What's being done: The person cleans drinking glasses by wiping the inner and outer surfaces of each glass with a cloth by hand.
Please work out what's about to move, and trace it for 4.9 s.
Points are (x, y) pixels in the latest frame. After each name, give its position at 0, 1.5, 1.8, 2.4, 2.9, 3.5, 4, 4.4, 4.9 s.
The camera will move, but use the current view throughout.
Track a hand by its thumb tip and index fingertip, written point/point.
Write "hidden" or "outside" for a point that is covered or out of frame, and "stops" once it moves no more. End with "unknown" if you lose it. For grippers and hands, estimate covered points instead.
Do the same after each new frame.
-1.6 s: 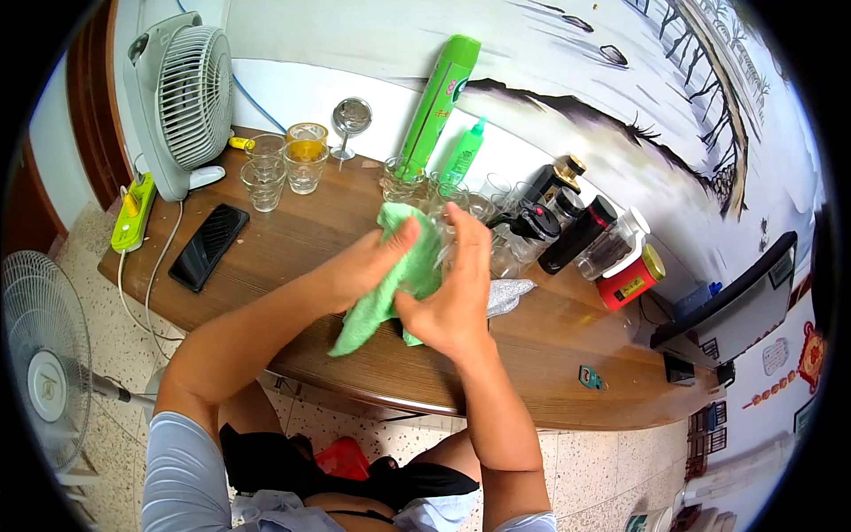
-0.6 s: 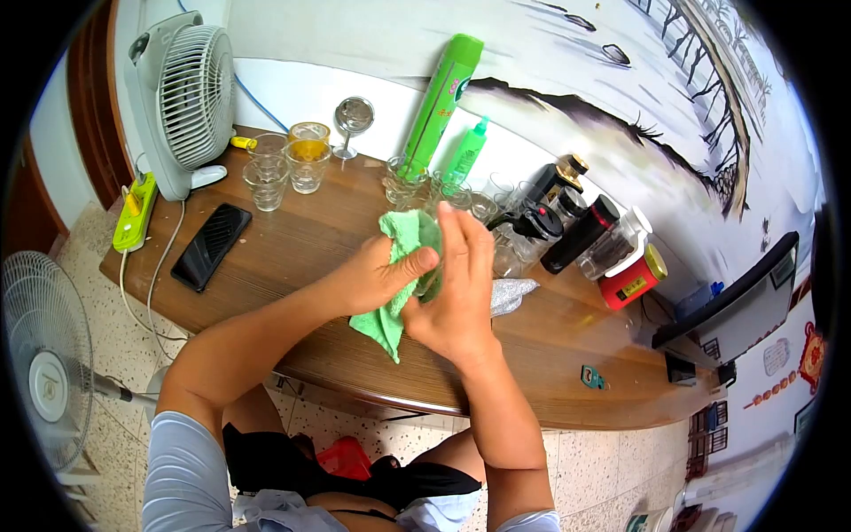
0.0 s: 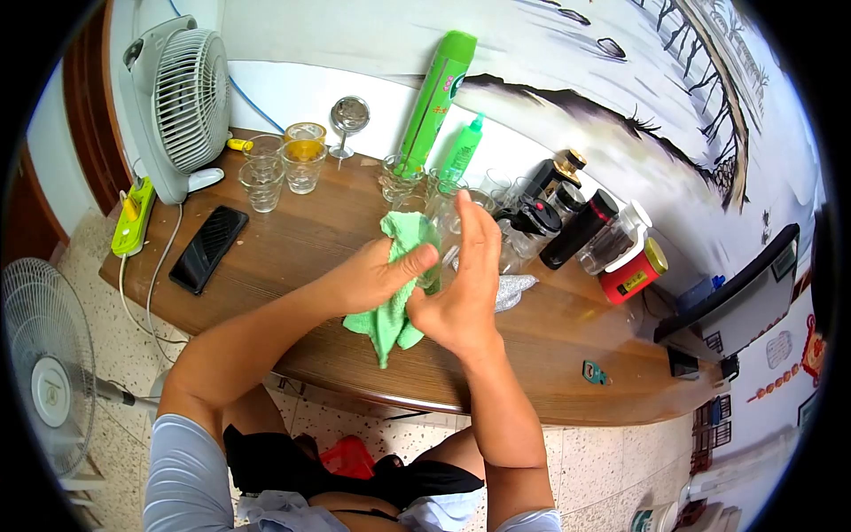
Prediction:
green cloth: (394, 293) (390, 279) (384, 267) (393, 289) (390, 290) (410, 308) (413, 325) (422, 335) (421, 299)
tall clear drinking glass: (440, 247) (433, 251) (409, 266) (435, 243) (418, 251) (432, 238) (420, 253) (421, 247) (394, 218)
left hand: (430, 246)/(436, 251) (414, 219)/(434, 238) (400, 213)/(426, 220) (406, 208)/(447, 246) (399, 194)/(446, 232) (409, 214)/(443, 241) (416, 251)/(429, 247) (441, 255)/(434, 236) (420, 233)/(418, 195)
right hand: (427, 271)/(466, 193) (412, 280)/(456, 199) (401, 293)/(416, 211) (414, 281)/(464, 194) (402, 283)/(451, 201) (404, 286)/(470, 196) (404, 297)/(457, 202) (417, 289)/(454, 204) (424, 258)/(411, 247)

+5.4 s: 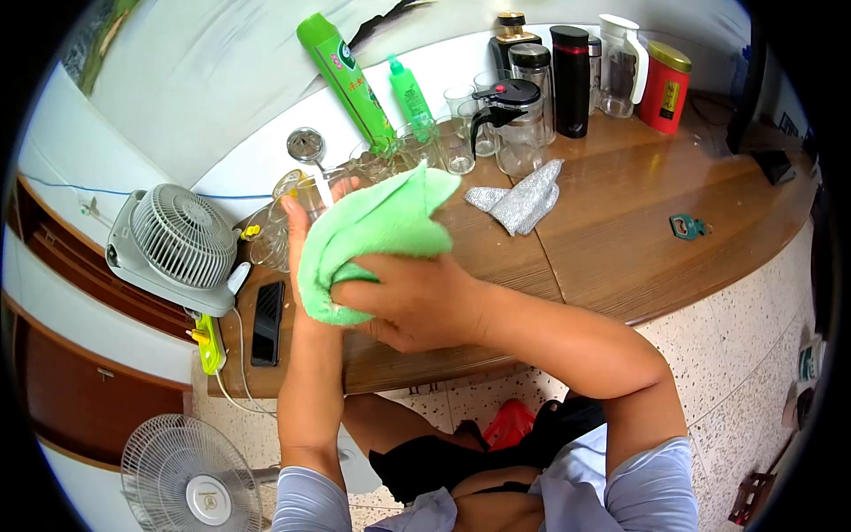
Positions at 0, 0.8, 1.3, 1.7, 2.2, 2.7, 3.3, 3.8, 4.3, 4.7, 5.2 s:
green cloth: (366, 233) (365, 225) (349, 251) (378, 207) (374, 209) (363, 236) (358, 234) (348, 254) (364, 219) (363, 219) (349, 250)
tall clear drinking glass: (326, 221) (327, 225) (328, 227) hidden hidden hidden (338, 229) (322, 229) (336, 240) (330, 236) (323, 232)
left hand: (278, 201)/(352, 182) (313, 204)/(364, 185) (286, 202)/(341, 193) (313, 211)/(357, 188) (314, 208)/(361, 186) (301, 206)/(351, 187) (291, 205)/(352, 181) (271, 209)/(328, 194) (290, 206)/(347, 184) (301, 200)/(360, 183) (275, 211)/(335, 196)
right hand: (362, 320)/(342, 294) (358, 292)/(343, 267) (356, 326)/(333, 299) (362, 282)/(346, 246) (359, 282)/(349, 245) (355, 311)/(339, 276) (349, 306)/(334, 269) (352, 326)/(336, 294) (350, 292)/(344, 243) (353, 294)/(344, 254) (355, 327)/(331, 293)

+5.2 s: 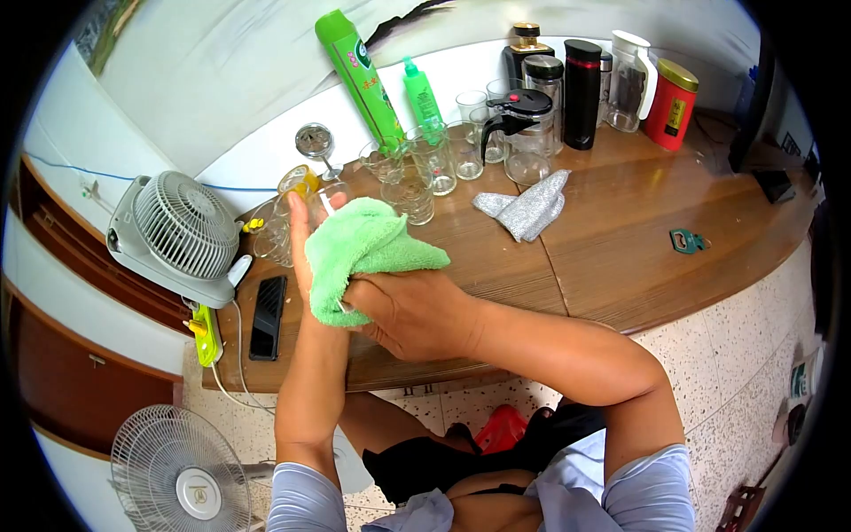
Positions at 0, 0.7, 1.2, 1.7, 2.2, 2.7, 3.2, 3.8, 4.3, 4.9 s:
green cloth: (362, 247) (362, 240) (374, 226) (388, 202) (380, 217) (364, 242) (378, 225) (383, 208) (377, 216) (369, 230)
tall clear drinking glass: (335, 227) (340, 228) (336, 229) (355, 240) (345, 234) (336, 230) (338, 234) hidden hidden (350, 233)
left hand: (288, 203)/(349, 192) (295, 199)/(352, 185) (281, 199)/(344, 181) (299, 199)/(373, 180) (311, 198)/(372, 186) (286, 200)/(342, 197) (299, 201)/(348, 185) (314, 197)/(370, 188) (305, 195)/(373, 186) (303, 199)/(362, 185)
right hand: (363, 324)/(343, 288) (363, 319)/(342, 278) (368, 289)/(359, 253) (371, 273)/(361, 234) (368, 292)/(359, 257) (365, 317)/(349, 284) (365, 295)/(353, 262) (368, 275)/(360, 236) (372, 287)/(356, 249) (367, 302)/(360, 272)

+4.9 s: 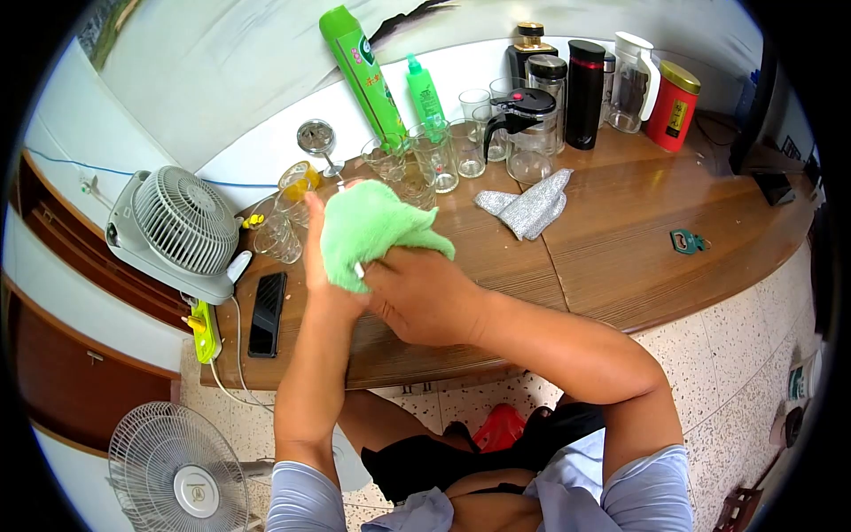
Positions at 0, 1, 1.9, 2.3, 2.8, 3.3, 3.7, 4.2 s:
green cloth: (372, 226) (393, 205) (380, 215) (374, 222) (367, 237) (387, 202) (376, 219) (369, 235)
tall clear drinking glass: (352, 229) (359, 229) (351, 226) (345, 225) (337, 222) (349, 223) (342, 222) (335, 221)
left hand: (306, 194)/(365, 181) (321, 191)/(375, 178) (308, 191)/(365, 180) (304, 191)/(375, 179) (288, 193)/(352, 181) (305, 184)/(364, 174) (313, 186)/(371, 181) (288, 191)/(345, 179)
right hand: (370, 299)/(363, 268) (375, 266)/(372, 242) (373, 284)/(367, 256) (371, 293)/(365, 266) (374, 310)/(361, 286) (381, 270)/(380, 252) (378, 288)/(372, 266) (371, 305)/(364, 286)

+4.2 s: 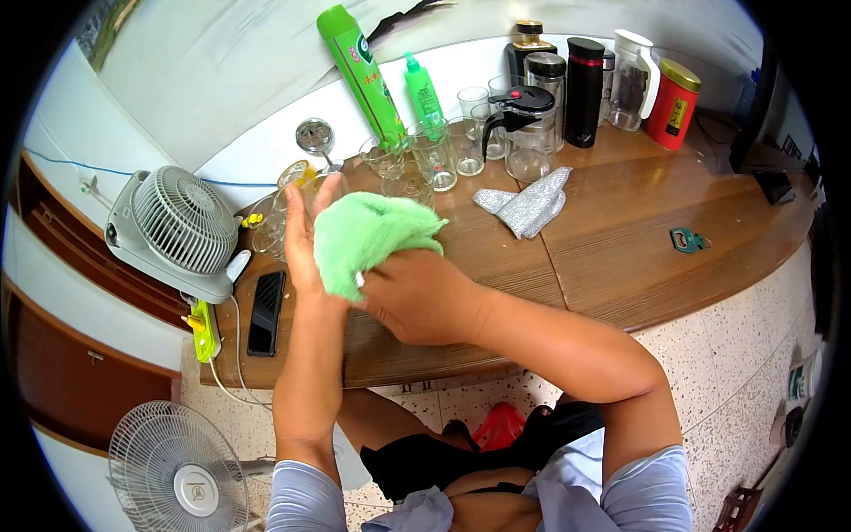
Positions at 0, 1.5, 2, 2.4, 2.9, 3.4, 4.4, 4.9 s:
green cloth: (366, 234) (358, 246) (373, 227) (377, 214) (363, 237) (378, 214) (361, 236) (368, 229)
left hand: (285, 191)/(342, 178) (287, 187)/(345, 184) (298, 185)/(351, 178) (319, 184)/(367, 178) (293, 192)/(348, 181) (301, 186)/(354, 179) (291, 190)/(347, 178) (295, 185)/(349, 184)
right hand: (368, 304)/(361, 285) (364, 313)/(359, 293) (366, 299)/(366, 280) (374, 282)/(373, 264) (366, 307)/(365, 287) (371, 277)/(376, 262) (366, 306)/(367, 288) (363, 293)/(372, 281)

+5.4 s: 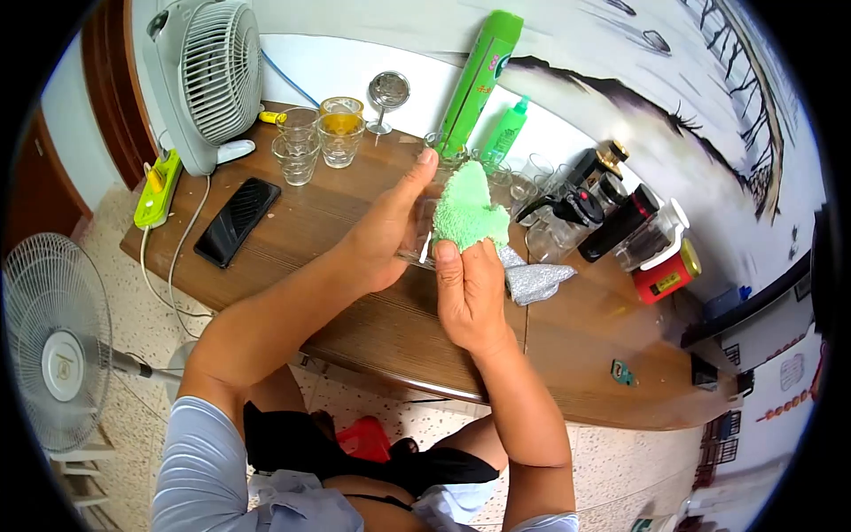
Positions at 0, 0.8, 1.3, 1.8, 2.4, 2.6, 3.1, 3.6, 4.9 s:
green cloth: (468, 213) (467, 213) (453, 219) (412, 235) (432, 227) (422, 230) (439, 222) (463, 211) (418, 232)
tall clear drinking glass: (429, 223) (428, 219) (425, 214) (400, 183) (411, 191) (410, 189) (418, 201) (428, 218) (408, 188)
left hand: (424, 151)/(469, 183) (414, 149)/(462, 179) (421, 148)/(455, 188) (377, 122)/(414, 157) (392, 135)/(427, 168) (395, 135)/(433, 172) (403, 137)/(435, 172) (433, 155)/(469, 182) (394, 134)/(420, 162)
right hand: (437, 245)/(439, 257) (438, 245)/(435, 248) (419, 255)/(424, 261) (383, 285)/(391, 282) (399, 271)/(406, 268) (392, 276)/(401, 272) (410, 263)/(416, 264) (429, 246)/(438, 262) (391, 279)/(397, 271)

